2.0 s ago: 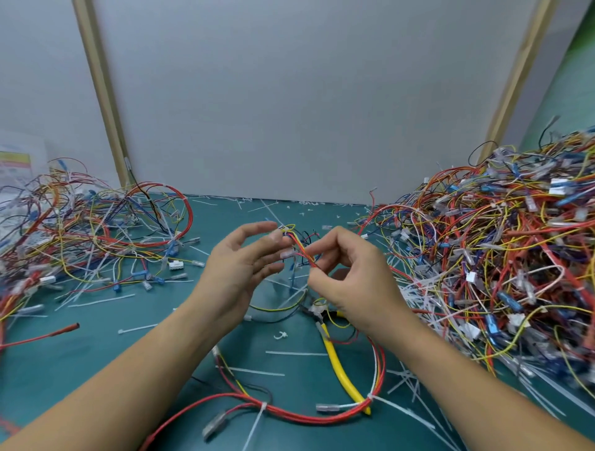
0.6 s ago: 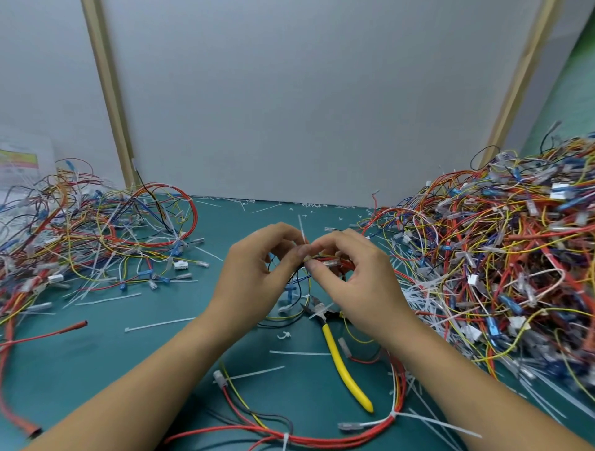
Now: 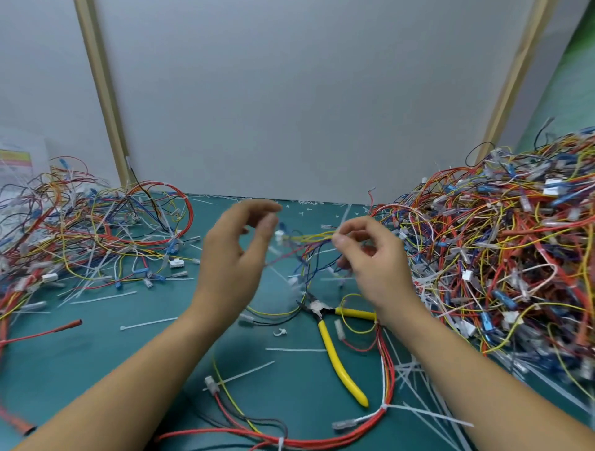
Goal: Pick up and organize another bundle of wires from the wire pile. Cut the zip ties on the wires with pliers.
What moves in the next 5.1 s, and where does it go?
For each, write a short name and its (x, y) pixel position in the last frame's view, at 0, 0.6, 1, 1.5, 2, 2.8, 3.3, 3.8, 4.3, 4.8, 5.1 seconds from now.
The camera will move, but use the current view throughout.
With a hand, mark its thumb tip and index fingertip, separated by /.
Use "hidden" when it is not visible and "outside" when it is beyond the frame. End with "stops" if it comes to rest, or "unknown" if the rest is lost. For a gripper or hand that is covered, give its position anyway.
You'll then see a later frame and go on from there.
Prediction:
red and yellow wire bundle: (384, 349) (373, 313) (368, 313) (393, 366) (394, 371) (405, 355) (279, 188) (256, 217) (257, 202) (258, 203) (267, 207)
yellow-handled cutting pliers: (335, 330) (335, 330) (335, 330) (335, 330) (335, 330) (335, 330) (335, 330) (340, 327) (357, 216) (348, 250) (341, 260)
left hand: (271, 218)/(277, 214) (310, 265)/(308, 238) (298, 269)/(304, 264) (300, 257)/(305, 245) (302, 257)/(308, 241) (351, 424)/(342, 397) (229, 221)/(235, 219) (263, 226)/(263, 224) (268, 229)/(270, 198) (259, 228)/(281, 191) (276, 231)/(293, 217)
right hand: (335, 237)/(337, 237) (384, 198)/(384, 196) (373, 203)/(372, 203) (308, 267)/(303, 261) (298, 267)/(307, 267) (335, 225)/(335, 203) (392, 195)/(383, 190) (333, 353)/(369, 321) (366, 228)/(358, 244) (368, 254)/(332, 272) (359, 263)/(326, 278)

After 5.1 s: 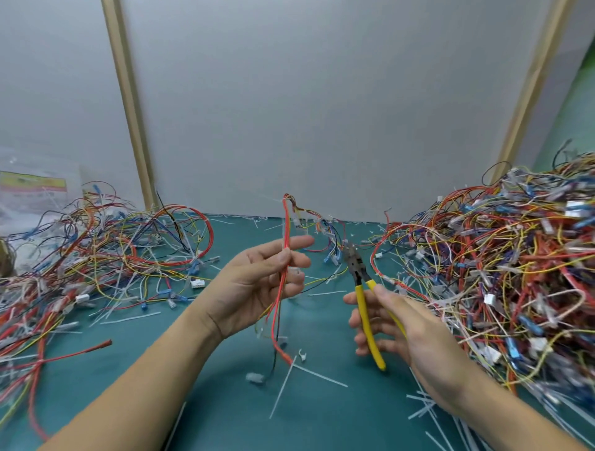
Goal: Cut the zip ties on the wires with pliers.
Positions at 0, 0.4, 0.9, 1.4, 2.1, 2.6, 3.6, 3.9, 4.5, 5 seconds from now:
red and yellow wire bundle: (286, 232) (287, 243) (337, 269) (337, 277) (310, 254) (316, 256) (363, 263) (377, 270) (329, 287) (334, 292)
yellow-handled cutting pliers: (366, 296) (360, 299) (382, 274) (382, 275) (356, 300) (360, 299) (392, 272) (398, 275) (379, 287) (386, 282)
left hand: (295, 255)/(312, 241) (305, 273)/(308, 269) (350, 312)/(349, 306) (341, 306)/(343, 306) (314, 273)/(314, 255) (320, 274)/(319, 255) (330, 324)/(351, 312) (343, 338)/(362, 329) (340, 285)/(335, 286) (343, 301)/(328, 298)
right hand: (379, 288)/(345, 302) (355, 295)/(343, 310) (362, 301)/(365, 291) (363, 295)/(366, 288) (361, 307)/(365, 323) (360, 303)/(367, 320) (372, 284)/(368, 282) (375, 285)/(373, 292) (356, 305)/(350, 300) (354, 306)/(362, 297)

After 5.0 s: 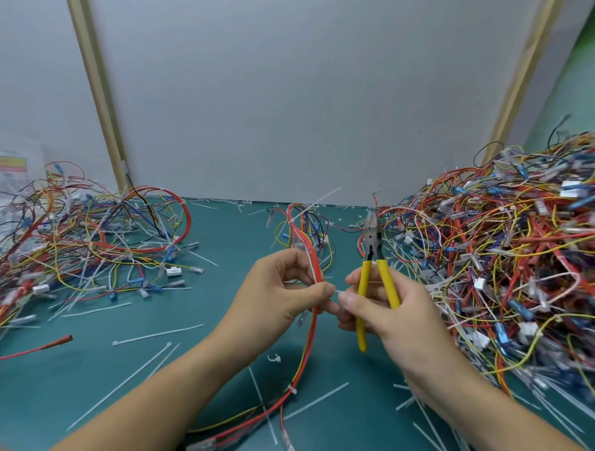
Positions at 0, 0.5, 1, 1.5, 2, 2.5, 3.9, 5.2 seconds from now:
red and yellow wire bundle: (318, 279) (320, 278) (305, 265) (307, 266) (308, 264) (308, 264) (334, 286) (336, 304)
yellow-handled cutting pliers: (374, 268) (396, 257) (384, 253) (340, 289) (342, 287) (341, 287) (360, 276) (395, 253)
left hand: (327, 289)/(312, 285) (327, 284)/(319, 284) (307, 272)/(302, 250) (308, 267)/(298, 246) (309, 268)/(299, 246) (309, 269)/(298, 248) (335, 276)/(340, 269) (336, 294)/(344, 282)
right hand: (340, 294)/(348, 283) (360, 285)/(370, 272) (376, 258)/(369, 278) (345, 294)/(351, 315) (345, 292)/(354, 314) (344, 290)/(354, 315) (338, 289)/(330, 290) (354, 281)/(363, 269)

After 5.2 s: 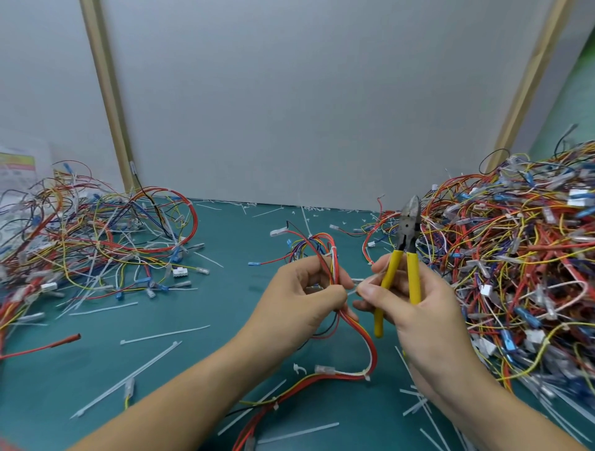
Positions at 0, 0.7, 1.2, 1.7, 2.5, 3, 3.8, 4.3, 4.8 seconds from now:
red and yellow wire bundle: (342, 309) (332, 283) (333, 283) (333, 282) (334, 284) (334, 286) (349, 276) (370, 306) (354, 314)
yellow-handled cutting pliers: (403, 259) (366, 290) (366, 289) (366, 289) (366, 290) (366, 290) (393, 263) (404, 269) (382, 296)
left hand: (343, 299)/(351, 287) (316, 266)/(315, 226) (318, 268)/(320, 224) (317, 266)/(319, 221) (321, 268)/(321, 223) (320, 270)/(322, 226) (322, 325)/(343, 310) (349, 294)/(349, 294) (351, 285)/(352, 287)
right hand: (360, 285)/(370, 274) (362, 295)/(369, 315) (362, 293)/(370, 314) (362, 292)/(367, 313) (364, 293)/(366, 313) (360, 291)/(369, 314) (353, 280)/(358, 277) (365, 289)/(364, 268) (351, 297)/(338, 294)

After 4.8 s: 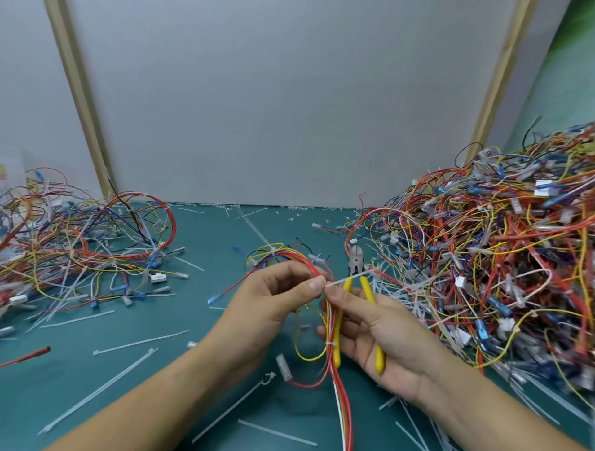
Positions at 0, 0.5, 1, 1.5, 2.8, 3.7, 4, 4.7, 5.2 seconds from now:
red and yellow wire bundle: (330, 312) (318, 313) (327, 314) (328, 312) (304, 297) (304, 296) (292, 299) (328, 311) (320, 316)
yellow-handled cutting pliers: (357, 293) (380, 265) (389, 268) (393, 262) (336, 293) (336, 292) (356, 276) (377, 260) (364, 275)
left hand: (326, 283)/(327, 285) (323, 283)/(316, 284) (329, 295)/(326, 286) (320, 298)/(325, 274) (300, 270)/(299, 240) (301, 269)/(299, 240) (290, 279)/(299, 255) (318, 289)/(303, 300) (335, 294)/(301, 221)
right hand: (326, 295)/(314, 292) (341, 279)/(350, 269) (347, 280)/(361, 266) (357, 269)/(364, 263) (327, 299)/(349, 321) (326, 297)/(350, 322) (340, 279)/(347, 304) (350, 268)/(346, 274) (335, 281)/(329, 285)

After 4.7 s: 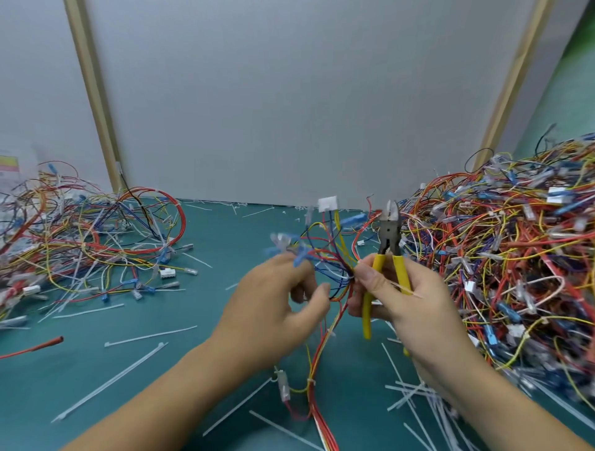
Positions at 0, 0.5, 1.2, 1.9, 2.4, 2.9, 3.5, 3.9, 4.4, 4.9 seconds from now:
red and yellow wire bundle: (338, 312) (330, 316) (319, 313) (329, 305) (322, 289) (323, 291) (320, 299) (369, 305) (384, 300) (385, 300)
yellow-handled cutting pliers: (389, 262) (376, 276) (385, 265) (402, 256) (359, 293) (359, 294) (372, 279) (382, 275) (401, 272) (401, 269)
left hand: (329, 289)/(314, 300) (346, 295)/(313, 221) (332, 290)/(311, 232) (326, 285)/(303, 222) (314, 265)/(278, 207) (317, 266)/(281, 205) (316, 275)/(289, 214) (315, 276)/(327, 230) (295, 259)/(305, 260) (287, 245)/(322, 270)
right hand: (361, 269)/(357, 275) (346, 282)/(340, 285) (348, 288)/(355, 276) (375, 254)/(375, 264) (342, 301)/(372, 313) (342, 300)/(375, 314) (339, 291)/(344, 292) (350, 283)/(349, 279) (378, 262)/(357, 257) (378, 264)/(372, 264)

